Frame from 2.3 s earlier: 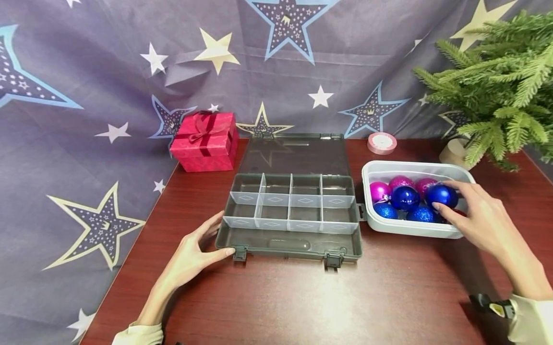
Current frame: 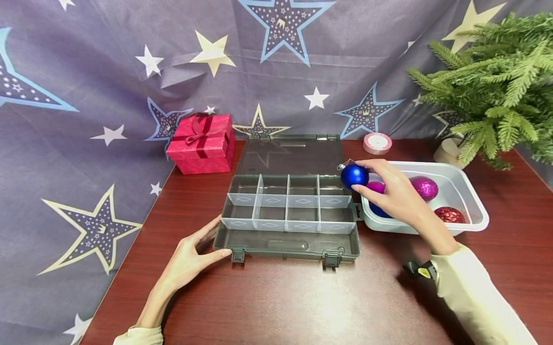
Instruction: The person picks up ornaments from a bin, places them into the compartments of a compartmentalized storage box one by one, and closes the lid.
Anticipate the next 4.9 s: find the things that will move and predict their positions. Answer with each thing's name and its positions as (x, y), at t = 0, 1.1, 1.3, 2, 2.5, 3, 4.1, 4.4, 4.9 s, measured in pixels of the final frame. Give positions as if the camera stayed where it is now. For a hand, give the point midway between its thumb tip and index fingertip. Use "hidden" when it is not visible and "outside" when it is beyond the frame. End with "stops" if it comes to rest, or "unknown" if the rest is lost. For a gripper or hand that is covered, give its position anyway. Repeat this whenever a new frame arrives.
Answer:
matte blue ball ornament: (354, 176) (335, 190) stops
shiny dark blue ball ornament: (400, 197) (400, 197) (400, 197) (400, 197) (401, 198) (401, 198) (393, 188) (387, 182) (369, 179)
right hand: (350, 176) (336, 180) (342, 180) (387, 183) (393, 193) (393, 195) (387, 187) (382, 183) (364, 179)

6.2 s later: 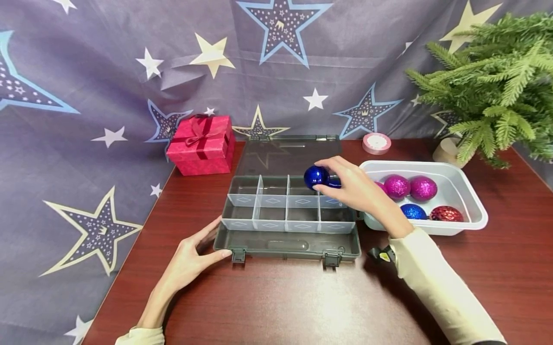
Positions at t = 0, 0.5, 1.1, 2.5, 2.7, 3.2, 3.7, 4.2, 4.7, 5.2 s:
shiny dark blue ball ornament: (316, 177) (313, 179) (311, 180) (301, 190) stops
right hand: (310, 177) (306, 178) (304, 179) (351, 178) (368, 178) (403, 179) (414, 183) (415, 187) (414, 188) (415, 182)

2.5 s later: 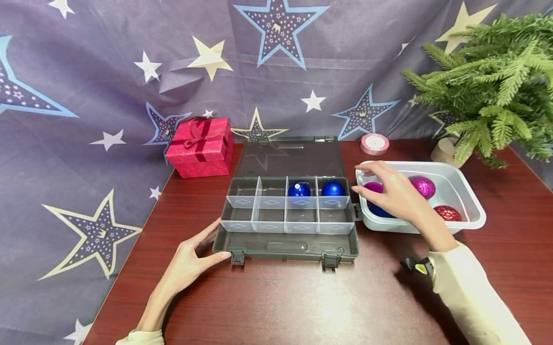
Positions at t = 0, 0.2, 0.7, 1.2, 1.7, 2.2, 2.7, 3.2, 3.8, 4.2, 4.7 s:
glittery magenta ball ornament: (423, 187) (423, 187) (423, 187) (423, 187) (422, 191) (422, 191) (421, 185) (409, 180) (383, 176) (371, 175) (349, 173)
right hand: (349, 179) (366, 178) (401, 179) (412, 183) (413, 187) (413, 188) (413, 182) (402, 178) (378, 175) (365, 173) (343, 170)

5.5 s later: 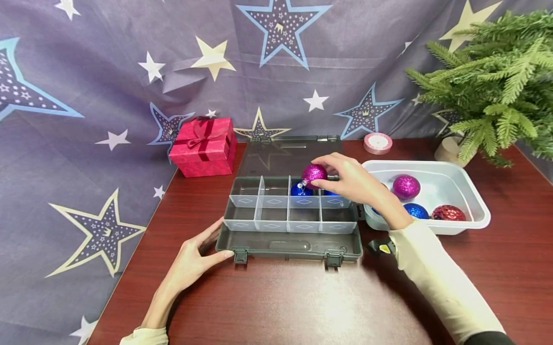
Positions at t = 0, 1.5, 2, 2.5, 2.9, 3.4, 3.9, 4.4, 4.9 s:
glittery magenta ball ornament: (314, 176) (281, 179) (274, 190) stops
right hand: (307, 174) (273, 175) (278, 173) (288, 178) (294, 183) (293, 185) (325, 172) (380, 170) (400, 179)

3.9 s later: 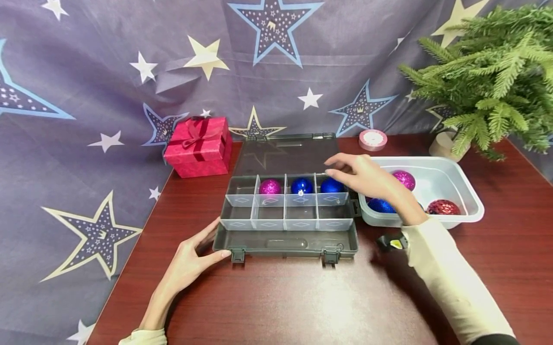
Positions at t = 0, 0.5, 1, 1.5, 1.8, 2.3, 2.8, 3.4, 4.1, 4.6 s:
glittery magenta ball ornament: (403, 180) (403, 180) (403, 180) (399, 182) (398, 181) (392, 173) (373, 169) (345, 169) (313, 173) (291, 174)
right hand: (320, 170) (375, 167) (395, 175) (391, 180) (390, 179) (386, 170) (367, 166) (339, 167) (307, 171) (284, 172)

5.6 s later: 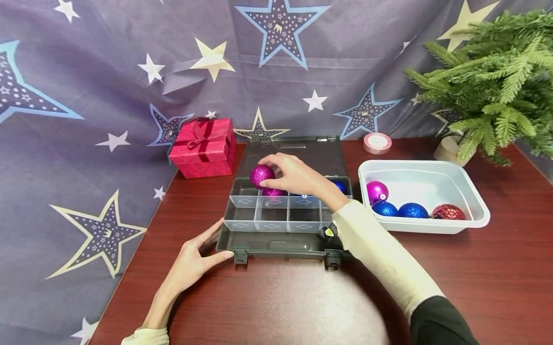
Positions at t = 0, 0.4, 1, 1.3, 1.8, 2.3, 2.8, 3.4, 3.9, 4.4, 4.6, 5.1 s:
glittery magenta ball ornament: (262, 177) (251, 177) (247, 179) (246, 180) (249, 190) stops
right hand: (255, 175) (244, 176) (239, 176) (240, 177) (252, 175) (282, 172) (326, 173) (367, 179) (374, 181) (371, 184) stops

